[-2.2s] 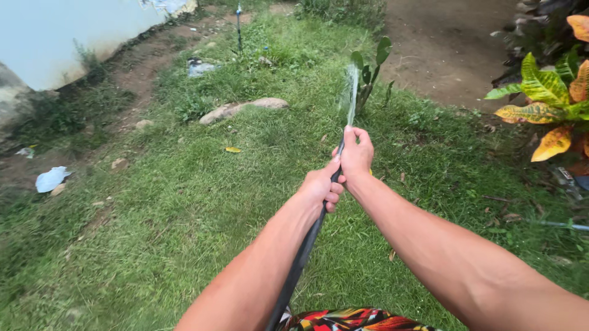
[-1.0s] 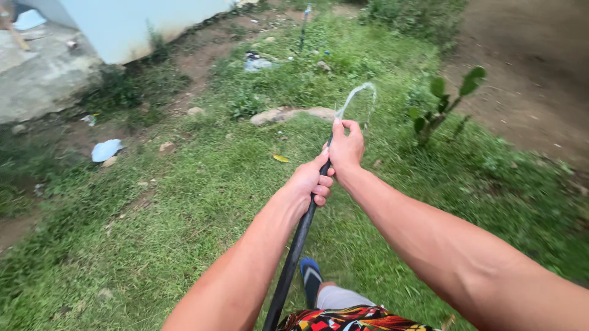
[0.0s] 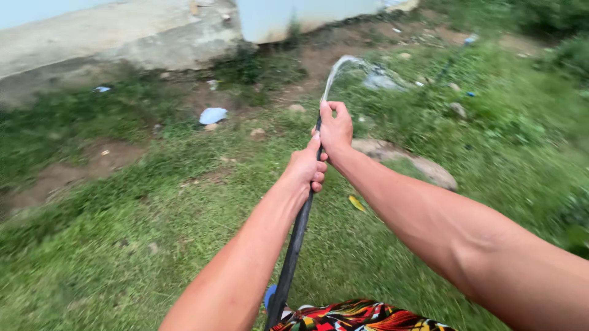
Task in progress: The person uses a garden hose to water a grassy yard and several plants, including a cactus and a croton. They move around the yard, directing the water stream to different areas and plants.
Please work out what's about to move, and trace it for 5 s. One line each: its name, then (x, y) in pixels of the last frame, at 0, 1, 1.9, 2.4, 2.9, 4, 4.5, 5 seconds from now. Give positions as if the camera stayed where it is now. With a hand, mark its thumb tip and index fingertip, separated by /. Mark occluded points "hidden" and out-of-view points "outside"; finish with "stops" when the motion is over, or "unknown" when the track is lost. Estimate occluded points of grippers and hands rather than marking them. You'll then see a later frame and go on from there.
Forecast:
black garden hose: (300, 224) (225, 186) (246, 172) (238, 173) (227, 180) (228, 186) (224, 189) (202, 202)
left hand: (316, 134)/(322, 157) (222, 111)/(233, 133) (247, 98)/(256, 120) (235, 100)/(246, 120) (217, 106)/(229, 127) (223, 113)/(234, 135) (216, 117)/(228, 138) (183, 130)/(198, 149)
right hand: (323, 102)/(323, 108) (228, 85)/(229, 89) (252, 70)/(255, 74) (240, 73)/(242, 78) (219, 80)/(223, 86) (228, 87)/(231, 91) (220, 90)/(224, 96) (184, 103)/(187, 107)

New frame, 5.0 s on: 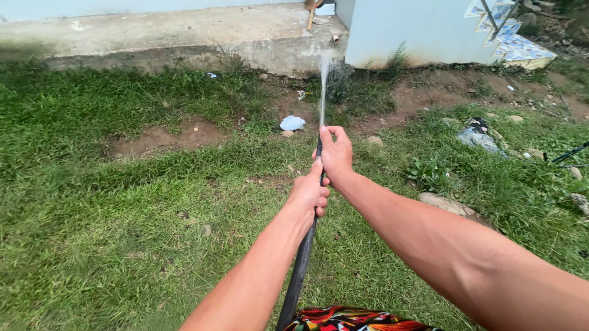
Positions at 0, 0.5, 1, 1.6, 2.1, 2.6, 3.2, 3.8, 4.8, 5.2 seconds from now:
black garden hose: (308, 237) (312, 236) (321, 236) (318, 240) (301, 242) (326, 251) (390, 307) outside outside outside
left hand: (318, 159)/(325, 182) (328, 159)/(333, 182) (341, 160)/(345, 185) (337, 162)/(342, 187) (314, 164)/(320, 187) (355, 176)/(356, 201) (455, 242)/(447, 269) outside outside outside
right hand: (323, 129)/(321, 133) (335, 127)/(333, 132) (352, 130)/(351, 135) (347, 132)/(346, 137) (319, 130)/(318, 136) (369, 146)/(367, 151) (480, 215)/(477, 220) outside outside outside

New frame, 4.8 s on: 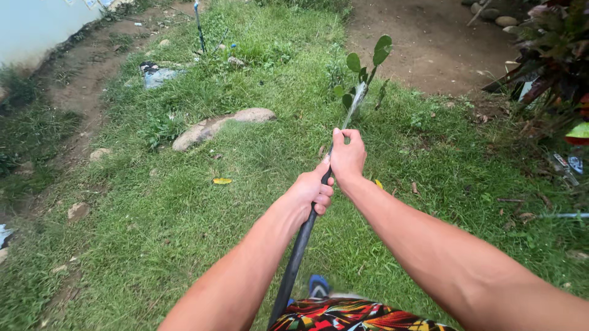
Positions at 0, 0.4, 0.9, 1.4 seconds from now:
black garden hose: (304, 235) (326, 241) (387, 228) (408, 227)
left hand: (326, 159)/(328, 182) (345, 165)/(351, 186) (406, 150)/(411, 171) (433, 148)/(438, 169)
right hand: (336, 131)/(341, 135) (355, 133)/(357, 137) (409, 119)/(404, 124) (435, 117)/(429, 121)

